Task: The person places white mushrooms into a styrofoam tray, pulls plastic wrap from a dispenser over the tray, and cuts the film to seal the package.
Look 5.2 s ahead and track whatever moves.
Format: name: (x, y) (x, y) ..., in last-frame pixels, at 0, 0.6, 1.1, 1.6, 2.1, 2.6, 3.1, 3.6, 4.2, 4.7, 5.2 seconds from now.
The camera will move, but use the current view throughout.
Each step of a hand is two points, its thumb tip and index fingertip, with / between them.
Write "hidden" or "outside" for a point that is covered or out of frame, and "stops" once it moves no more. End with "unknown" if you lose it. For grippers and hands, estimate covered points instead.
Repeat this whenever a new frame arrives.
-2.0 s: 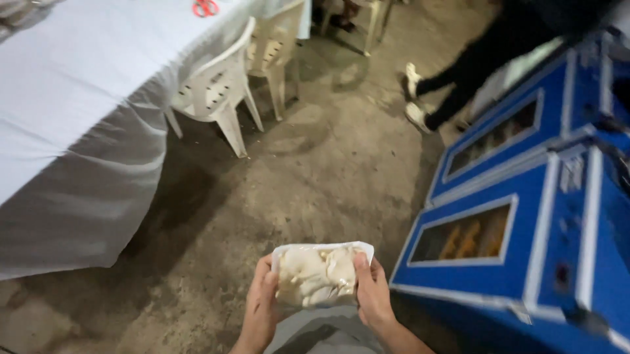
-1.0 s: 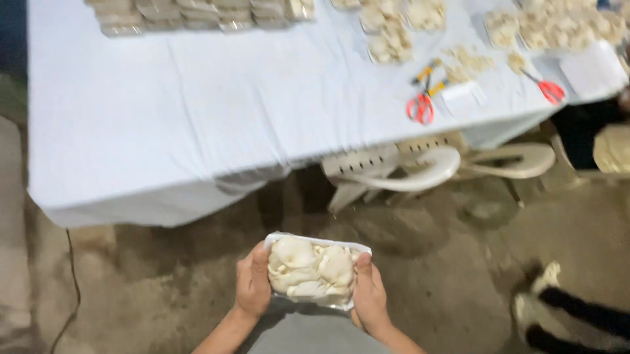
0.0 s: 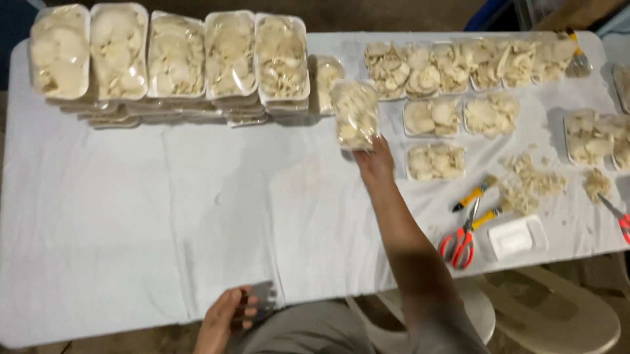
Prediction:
wrapped tray of mushrooms: (355, 115) (329, 75) (329, 76) (329, 76) (329, 76) (329, 76) (329, 76) (329, 76) (329, 76) hidden hidden
white foam tray of mushrooms: (435, 161) (435, 161) (435, 161) (436, 159) (432, 164) (397, 175) (328, 198) (273, 253) outside outside outside
left hand: (235, 285)/(250, 290) (240, 268)/(253, 277) (250, 261)/(262, 267) (267, 253)/(278, 263) (271, 253)/(281, 261) (283, 247)/(290, 247) (288, 191)/(296, 174) (239, 234)/(264, 211) outside outside outside
right hand: (372, 135)/(371, 131) (347, 97)/(345, 94) (384, 154)/(392, 153) (409, 177)/(424, 179) (406, 187)/(423, 184) (383, 211)/(397, 198) (339, 238)/(346, 221) (285, 298)/(302, 276) outside outside outside

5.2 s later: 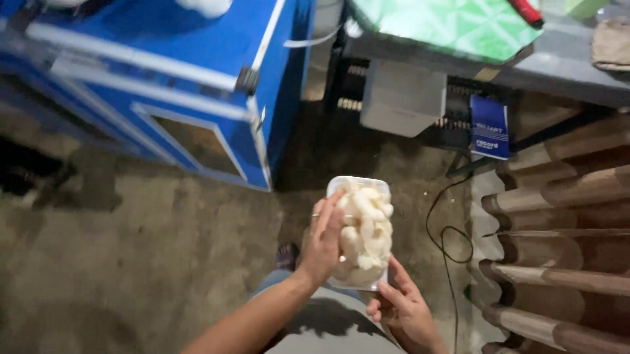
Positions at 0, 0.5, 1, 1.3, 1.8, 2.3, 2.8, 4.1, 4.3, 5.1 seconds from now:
white foam tray of mushrooms: (359, 233) (426, 146) (463, 47) (454, 33) (456, 15) stops
clear sheet of plastic film: hidden hidden hidden hidden hidden hidden hidden outside outside (441, 30)
left hand: (335, 209)/(342, 191) (415, 107)/(414, 108) (448, 10)/(436, 19) outside outside outside outside outside/(408, 20) (389, 32)/(403, 18) (380, 104)/(379, 112)
right hand: (382, 280)/(386, 250) (437, 196)/(440, 181) (480, 86)/(473, 78) (466, 79)/(465, 69) (471, 55)/(467, 53) (542, 14)/(524, 37) outside (623, 5)/(611, 13) (597, 51)/(588, 41) (494, 124)/(500, 131)

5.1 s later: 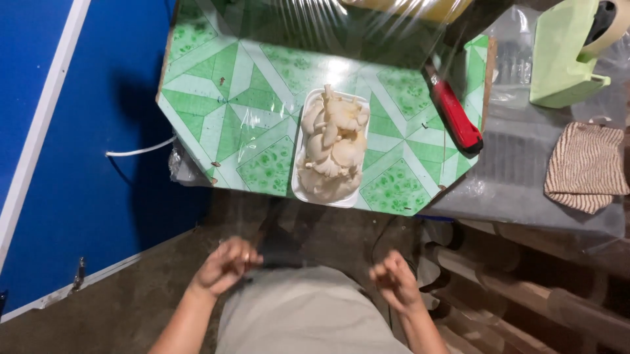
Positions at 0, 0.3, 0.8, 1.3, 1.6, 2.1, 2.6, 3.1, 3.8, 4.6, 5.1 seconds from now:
red utility knife: (454, 111) (454, 111) (454, 111) (456, 114) (467, 41) outside (463, 106) (469, 112) stops
clear sheet of plastic film: (328, 143) (331, 130) (338, 125) (338, 125) (336, 125) (336, 129) (339, 131) (336, 136) (332, 145) (342, 148) (335, 147)
left hand: (235, 250)/(235, 258) (270, 198)/(265, 199) (281, 243)/(285, 242) (385, 169)/(383, 111) (372, 164)/(369, 114) (367, 162)/(365, 112) (360, 160)/(362, 118) (356, 145)/(361, 119) (354, 164)/(354, 126) (363, 167)/(362, 125) (352, 155)/(359, 132)
right hand: (389, 260)/(396, 267) (379, 204)/(382, 207) (416, 242)/(427, 257) (453, 126)/(466, 120) (473, 59)/(467, 52) outside/(447, 20) (453, 119)/(479, 103) (347, 165)/(357, 123) (352, 163)/(361, 132) (462, 44)/(455, 57) (335, 188)/(363, 136)

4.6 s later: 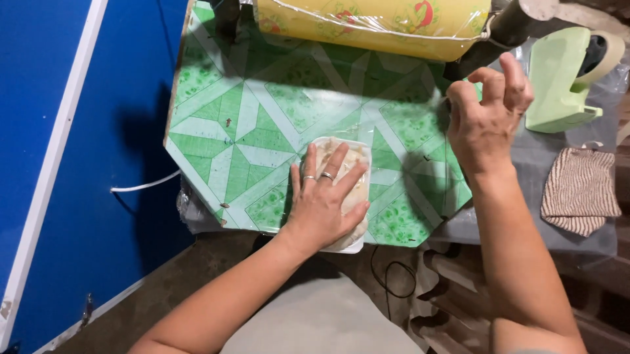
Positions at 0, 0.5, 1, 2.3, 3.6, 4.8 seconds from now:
white foam tray of mushrooms: (336, 195) (334, 197) (337, 230) (369, 269) (309, 214) (313, 177)
clear sheet of plastic film: (345, 180) (338, 181) (340, 223) (368, 265) (305, 206) (305, 176)
left hand: (367, 206)/(365, 164) (356, 194)/(362, 170) (338, 243)/(343, 209) (332, 286)/(346, 283) (305, 199)/(321, 206) (356, 157)/(369, 150)
right hand: (461, 86)/(454, 99) (342, 233)/(366, 174) (377, 236)/(343, 209) (403, 276)/(366, 238) (369, 195)/(392, 149) (391, 199)/(391, 199)

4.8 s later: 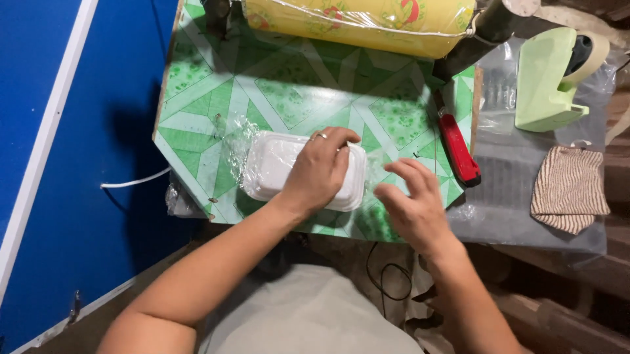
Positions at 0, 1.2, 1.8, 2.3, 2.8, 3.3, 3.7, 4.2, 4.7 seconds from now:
left hand: (344, 147)/(358, 141) (344, 173)/(352, 171) (361, 182)/(357, 159) (360, 166)/(356, 163) (361, 183)/(358, 157) (354, 202)/(345, 200) (357, 181)/(344, 195) (356, 174)/(341, 192) (359, 173)/(340, 192)
right hand: (380, 191)/(380, 191) (342, 249)/(346, 253) (462, 163)/(467, 167) (387, 207)/(392, 231) (409, 199)/(391, 172) (429, 240)/(413, 242) (336, 255)/(344, 253) (430, 213)/(420, 217) (408, 252)/(403, 203)

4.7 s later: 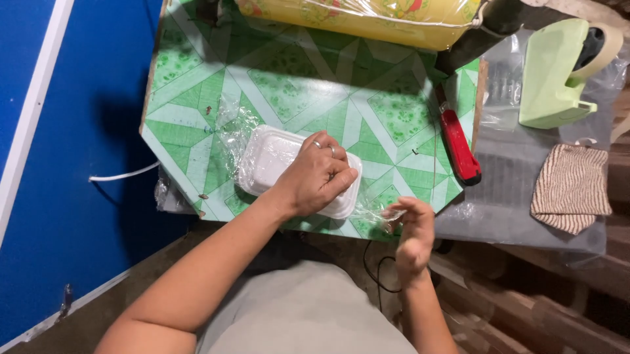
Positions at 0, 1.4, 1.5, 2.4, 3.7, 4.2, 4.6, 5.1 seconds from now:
white foam tray of mushrooms: (299, 172) (301, 174) (301, 173) (297, 173) (279, 174) (286, 172) (286, 174) (295, 173)
clear sheet of plastic film: (299, 172) (298, 173) (298, 172) (297, 173) (248, 175) (273, 172) (269, 176) (271, 172)
left hand: (356, 173)/(336, 192) (352, 163)/(340, 166) (356, 173)/(344, 172) (289, 129)/(290, 110) (172, 137)/(171, 150) (260, 209)/(244, 193) (229, 197)/(229, 176) (228, 154)/(222, 147)
right hand: (405, 255)/(401, 204) (426, 195)/(409, 210) (435, 202)/(415, 214) (420, 186)/(423, 183) (261, 234)/(258, 128) (264, 223)/(257, 133) (298, 167)/(286, 116) (280, 142)/(270, 121)

